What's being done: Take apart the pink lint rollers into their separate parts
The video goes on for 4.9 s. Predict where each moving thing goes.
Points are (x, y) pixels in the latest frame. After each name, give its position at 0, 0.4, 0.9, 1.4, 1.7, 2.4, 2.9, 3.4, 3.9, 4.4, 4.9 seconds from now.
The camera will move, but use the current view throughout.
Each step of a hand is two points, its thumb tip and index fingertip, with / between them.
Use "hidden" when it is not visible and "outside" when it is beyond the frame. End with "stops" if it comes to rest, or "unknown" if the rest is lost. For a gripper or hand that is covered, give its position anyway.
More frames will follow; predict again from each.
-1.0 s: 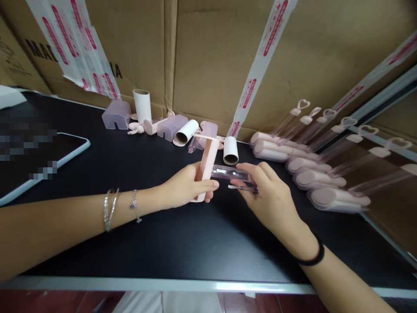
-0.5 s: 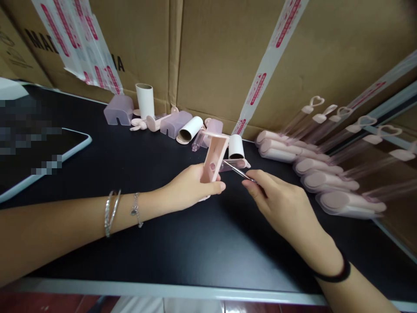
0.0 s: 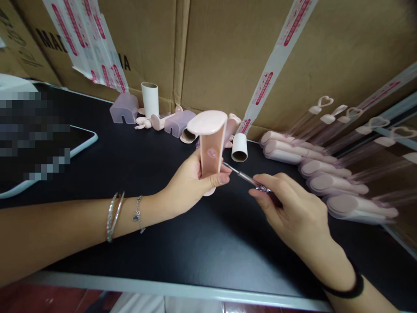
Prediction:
small screwdriver: (249, 179) (249, 178) (250, 182) (244, 184) (234, 183) (236, 181) (282, 166) (293, 153) (346, 143) (363, 146) (377, 150)
pink roller frame: (211, 150) (220, 164) (225, 164) (224, 165) (219, 164) (220, 164) (254, 173) (267, 163) (267, 163) (254, 142) (253, 145)
translucent purple roller handle: (199, 143) (198, 155) (203, 153) (200, 155) (198, 153) (183, 145) (183, 145) (195, 151) hidden hidden hidden
pink roller frame with purple heart-loop handle: (295, 146) (295, 146) (295, 146) (295, 146) (295, 146) (295, 146) (295, 146) (295, 146) (295, 146) (295, 146) (324, 154)
translucent purple roller cover: (283, 153) (283, 153) (283, 153) (283, 153) (283, 153) (283, 153) (283, 153) (283, 153) (283, 153) (283, 153) (297, 153)
left hand: (235, 177)/(222, 164) (227, 175)/(218, 188) (227, 183)/(220, 190) (226, 184)/(214, 201) (221, 182)/(208, 196) (223, 185)/(213, 200) (214, 194)/(225, 178) (185, 156)/(189, 151) (300, 201)/(289, 182) (293, 156)/(278, 140) (330, 150)/(336, 144)
right hand: (254, 191)/(253, 183) (257, 190)/(252, 183) (264, 191)/(259, 186) (254, 191)/(254, 191) (242, 191)/(246, 199) (241, 191)/(247, 201) (251, 182)/(265, 186) (278, 161)/(286, 165) (323, 151)/(326, 156) (334, 150)/(338, 153) (372, 141)/(345, 157)

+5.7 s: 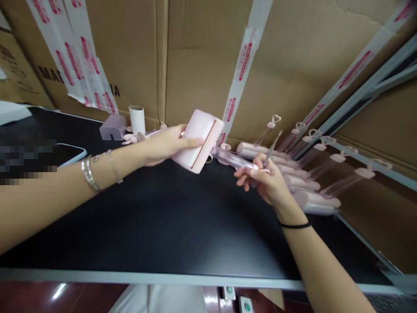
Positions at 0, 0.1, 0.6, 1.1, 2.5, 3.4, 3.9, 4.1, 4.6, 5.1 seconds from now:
small screwdriver: (270, 152) (243, 169) (233, 181) (229, 183) (188, 205) (193, 221) (202, 235) (206, 232) (192, 189) (203, 172)
pink roller frame with purple heart-loop handle: (212, 148) (199, 170) (217, 172) (213, 171) (193, 182) (194, 185) (193, 190) (193, 190) (182, 182) (182, 182)
translucent purple roller cover: (197, 141) (185, 164) (165, 141) hidden (109, 145) stops
white adhesive paper roll: (197, 142) (186, 165) (205, 169) (202, 167) (185, 196) (184, 197) (182, 207) (174, 215) (178, 169) (177, 169)
round pink end cap: hidden hidden hidden hidden hidden (195, 205) (196, 215) (185, 225) (191, 167) (189, 165)
left hand: (206, 143)/(203, 132) (196, 164)/(192, 152) (167, 141)/(166, 138) unknown
right hand: (247, 170)/(259, 169) (224, 190)/(240, 181) (227, 187)/(234, 183) (224, 189)/(232, 185) (199, 192)/(200, 189) (196, 197)/(198, 195) (197, 208)/(201, 209) (200, 202)/(203, 206) (199, 188)/(202, 186) (210, 176)/(219, 182)

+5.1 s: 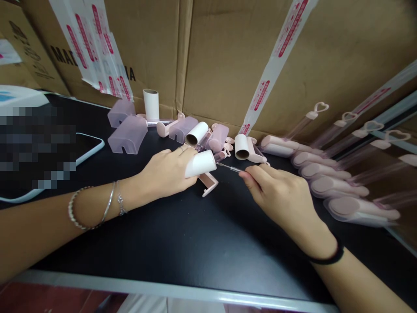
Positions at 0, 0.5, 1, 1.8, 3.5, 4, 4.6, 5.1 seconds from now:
small screwdriver: (233, 170) (231, 171) (234, 170) (217, 183) (342, 142) (323, 141) (291, 157) (242, 160)
white adhesive paper roll: (200, 163) (200, 164) (182, 147) (181, 153) (308, 147) (289, 150) (256, 167) (165, 134)
round pink end cap: (214, 160) (214, 161) (231, 170) (231, 170) (193, 189) (162, 129) (144, 136) (144, 136)
left hand: (195, 170)/(198, 156) (195, 171)/(196, 158) (198, 142)/(196, 148) (198, 144)/(196, 155) (201, 180)/(204, 171) (161, 143)/(166, 146) (239, 186)/(239, 156) (169, 147)/(154, 138)
right hand: (243, 175)/(251, 181) (241, 180)/(254, 191) (241, 178)/(239, 172) (229, 190)/(225, 182) (309, 135)/(308, 143) (291, 142)/(291, 152) (259, 173)/(252, 158) (243, 164)/(233, 156)

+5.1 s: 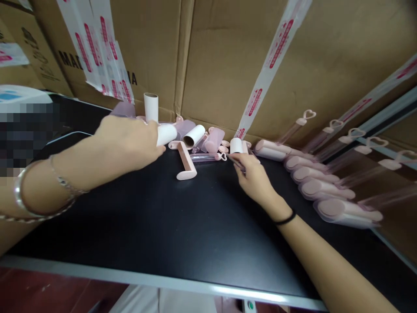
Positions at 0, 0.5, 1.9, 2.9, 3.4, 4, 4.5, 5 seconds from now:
small screwdriver: (236, 162) (220, 180) (227, 174) (242, 189) (235, 181) (233, 179) (231, 178) (220, 177)
pink roller frame with purple heart-loop handle: (186, 159) (195, 168) (202, 161) (210, 169) (206, 164) (205, 164) (204, 164) (201, 161)
white adhesive paper roll: (163, 135) (154, 138) (150, 142) stops
left hand: (166, 147)/(152, 138) (172, 148)/(153, 151) (211, 179)/(203, 171) (215, 188)/(206, 199) (208, 180)/(205, 189) (206, 180)/(206, 188) (205, 181)/(202, 190) (202, 178)/(196, 186)
right hand: (236, 165)/(227, 157) (224, 181)/(218, 174) (227, 179)/(230, 175) (252, 199)/(271, 216) (241, 191)/(260, 202) (239, 186)/(257, 195) (236, 185)/(251, 192) (226, 184)/(236, 187)

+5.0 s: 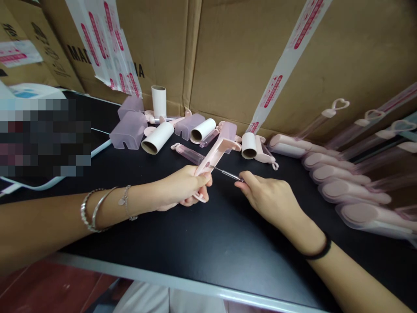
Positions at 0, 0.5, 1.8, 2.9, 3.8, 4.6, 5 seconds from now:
right hand: (238, 183)/(248, 186) (243, 186)/(253, 194) (232, 188)/(238, 196) (233, 186)/(237, 195) (236, 187)/(243, 196) (231, 187)/(237, 195) (231, 187)/(236, 193)

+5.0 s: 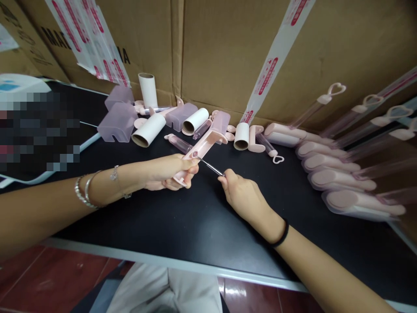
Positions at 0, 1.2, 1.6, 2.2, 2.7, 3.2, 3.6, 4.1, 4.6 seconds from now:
small screwdriver: (214, 170) (218, 167) (224, 169) (225, 180) (226, 181) (216, 178) (221, 179) (224, 179) (218, 180)
left hand: (200, 160)/(189, 174) (200, 158)/(196, 173) (206, 167)/(199, 180) (212, 185)/(189, 189) (210, 183)/(194, 188) (199, 191)/(192, 189) (204, 185)/(193, 186) (202, 185)/(194, 185) (198, 188)/(190, 184)
right hand: (219, 177)/(226, 183) (226, 175)/(229, 183) (232, 179)/(241, 189) (226, 193)/(244, 207) (229, 195)/(246, 209) (218, 187)/(235, 199) (224, 192)/(239, 204) (227, 192)/(241, 202) (219, 190)/(237, 204)

